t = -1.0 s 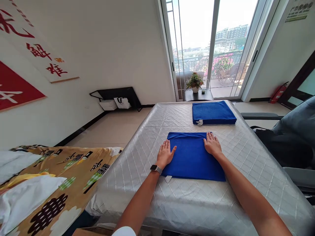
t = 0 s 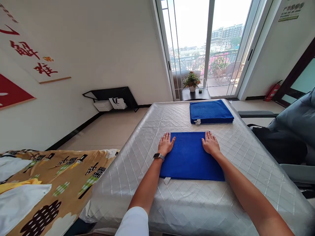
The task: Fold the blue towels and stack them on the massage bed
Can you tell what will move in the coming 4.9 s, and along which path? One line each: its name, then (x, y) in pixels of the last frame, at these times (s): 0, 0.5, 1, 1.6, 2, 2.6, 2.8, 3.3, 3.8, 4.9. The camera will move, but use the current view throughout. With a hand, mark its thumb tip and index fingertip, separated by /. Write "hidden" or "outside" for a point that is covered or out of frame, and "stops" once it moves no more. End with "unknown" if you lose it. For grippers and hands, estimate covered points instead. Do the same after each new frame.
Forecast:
left hand: (175, 137)/(171, 133) (174, 138)/(169, 133) (174, 139)/(170, 133) (204, 139)/(202, 134) (176, 136)/(172, 132) (175, 137)/(171, 132) (176, 136)/(172, 130) (203, 140)/(199, 134) (175, 140)/(169, 134) (203, 150)/(201, 141)

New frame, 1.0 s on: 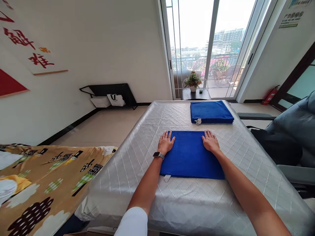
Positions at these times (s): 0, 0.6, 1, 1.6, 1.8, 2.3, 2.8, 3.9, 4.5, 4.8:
left hand: (174, 138)/(171, 132) (204, 139)/(202, 133) (176, 135)/(172, 130) (176, 136)/(172, 131) (177, 134)/(172, 129) (203, 139)/(199, 133) (175, 138)/(170, 133) (204, 149)/(202, 141) (174, 150)/(168, 143) (174, 150)/(168, 142)

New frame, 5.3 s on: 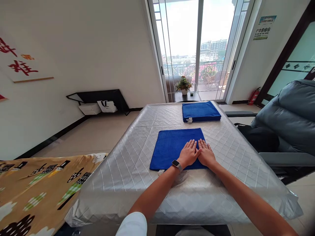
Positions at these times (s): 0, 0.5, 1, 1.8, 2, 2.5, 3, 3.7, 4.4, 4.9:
left hand: (201, 151)/(197, 142) (166, 158)/(160, 149) (168, 157)/(161, 149) (173, 166)/(169, 155) (163, 172)/(160, 160) (193, 154)/(193, 146) (171, 156)/(164, 147) (168, 151)/(159, 145) (168, 141)/(163, 137) (167, 142)/(161, 138)
right hand: (197, 149)/(199, 141) (196, 148)/(199, 141) (199, 161)/(202, 151) (199, 161)/(202, 151) (199, 161)/(202, 151) (200, 161)/(202, 151) (199, 161)/(202, 151) (195, 141)/(198, 135) unknown

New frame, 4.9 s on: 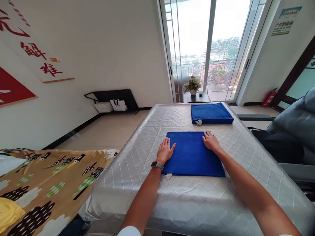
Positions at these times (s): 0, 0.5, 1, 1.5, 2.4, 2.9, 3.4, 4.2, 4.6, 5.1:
left hand: (175, 144)/(169, 139) (203, 141)/(200, 136) (176, 137)/(171, 133) (174, 137)/(168, 133) (173, 138)/(168, 133) (173, 138)/(168, 133) (173, 138)/(168, 133) (174, 137)/(166, 133) (207, 137)/(205, 133) (174, 134)/(169, 131)

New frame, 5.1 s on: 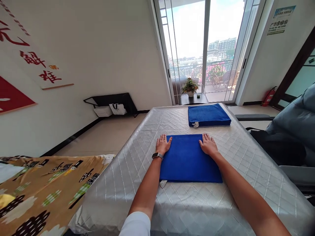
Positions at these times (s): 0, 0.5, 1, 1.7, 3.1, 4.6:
left hand: (171, 138)/(165, 135) (171, 138)/(166, 134) (170, 137)/(166, 132) (195, 146)/(199, 142) (171, 147)/(166, 142) (172, 164)/(165, 154)
right hand: (200, 140)/(203, 134) (200, 141)/(204, 135) (200, 144)/(204, 138) (200, 144)/(204, 138) (202, 152)/(206, 144) (203, 167)/(207, 156)

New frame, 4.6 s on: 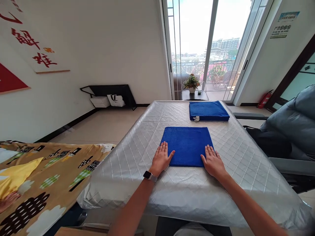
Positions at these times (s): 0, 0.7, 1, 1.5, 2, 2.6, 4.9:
blue towel with white tag: (188, 147) (188, 147) (188, 147) (188, 147) (188, 147) (186, 147) (210, 82)
left hand: (174, 151)/(167, 143) (205, 159)/(202, 148) (174, 161)/(171, 151) (157, 167)/(160, 162) (160, 164)/(161, 161) (159, 163)/(161, 160) (190, 73)/(192, 78)

